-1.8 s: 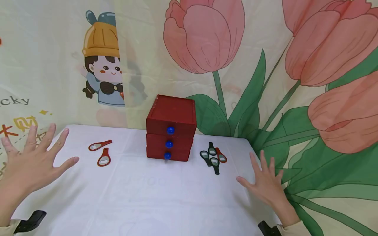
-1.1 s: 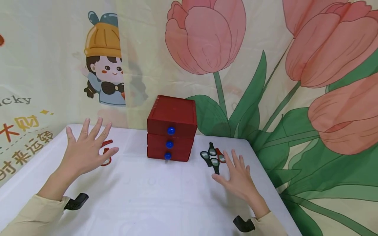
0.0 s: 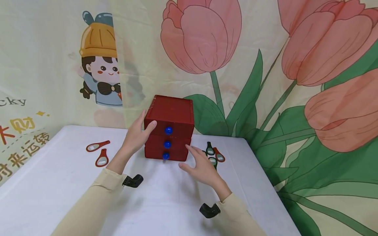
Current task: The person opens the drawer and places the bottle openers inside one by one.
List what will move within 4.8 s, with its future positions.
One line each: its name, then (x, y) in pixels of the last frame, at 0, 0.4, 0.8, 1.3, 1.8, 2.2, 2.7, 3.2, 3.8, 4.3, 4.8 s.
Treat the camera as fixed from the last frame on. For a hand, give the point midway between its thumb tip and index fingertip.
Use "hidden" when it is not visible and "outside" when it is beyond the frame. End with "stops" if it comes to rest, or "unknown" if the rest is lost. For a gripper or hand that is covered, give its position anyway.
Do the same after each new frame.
red top drawer with blue knob: (169, 128) (169, 128) (169, 128) (170, 128) (170, 129) (170, 128) (170, 129) (170, 129) (169, 132) (169, 134) (169, 137)
left hand: (148, 116) (149, 108) stops
right hand: (181, 155) (172, 145) (168, 136) (169, 132) (168, 131) (167, 131) (167, 130) (167, 132) (166, 136) (166, 140) (165, 143)

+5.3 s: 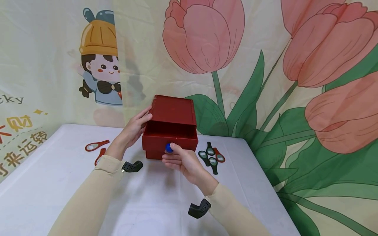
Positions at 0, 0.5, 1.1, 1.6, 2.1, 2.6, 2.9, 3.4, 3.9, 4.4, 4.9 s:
right hand: (167, 148) (166, 152) (166, 155) (166, 157) (165, 158) (164, 160) (165, 160) (181, 172) (214, 163) (217, 162) (213, 164)

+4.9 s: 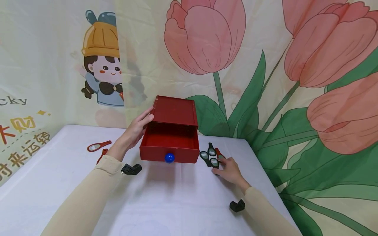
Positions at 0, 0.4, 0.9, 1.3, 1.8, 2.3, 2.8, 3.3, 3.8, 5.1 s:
black bottle opener: (216, 165) (218, 166) (219, 165) (220, 166) (222, 157) (222, 146) (217, 138) (209, 130) (199, 127) (177, 131)
right hand: (215, 165) (218, 166) (220, 167) (221, 168) (223, 158) (224, 148) (220, 140) (212, 131) (203, 127) (181, 130)

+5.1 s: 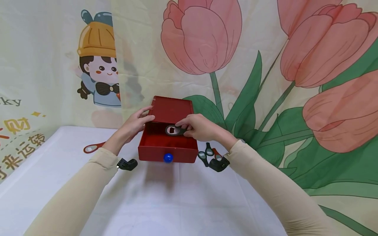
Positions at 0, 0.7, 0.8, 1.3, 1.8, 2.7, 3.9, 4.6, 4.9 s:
black bottle opener: (175, 131) (167, 133) (166, 133) (162, 135) (159, 137) (156, 142) stops
right hand: (179, 130) (171, 132) (169, 133) (166, 135) (162, 137) (158, 142) (166, 136) (199, 123) (208, 125)

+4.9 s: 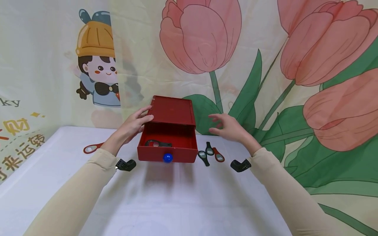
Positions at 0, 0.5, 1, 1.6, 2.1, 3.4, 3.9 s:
black bottle opener: (203, 157) (203, 157) (203, 157) (203, 156) (203, 156) (211, 159) (212, 152)
right hand: (208, 124) (210, 136) (207, 150) (204, 156) (203, 158) (212, 161) (213, 153)

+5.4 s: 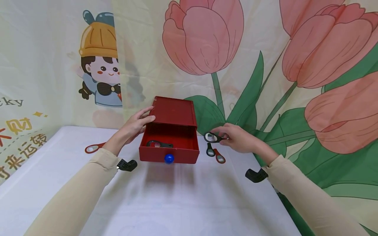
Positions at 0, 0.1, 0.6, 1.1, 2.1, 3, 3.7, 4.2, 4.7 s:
black bottle opener: (214, 138) (213, 137) (207, 135) (198, 134) (185, 136) (178, 142) (174, 144) stops
right hand: (215, 138) (215, 138) (208, 135) (200, 134) (187, 135) (178, 141) (175, 144) (173, 144) (174, 139)

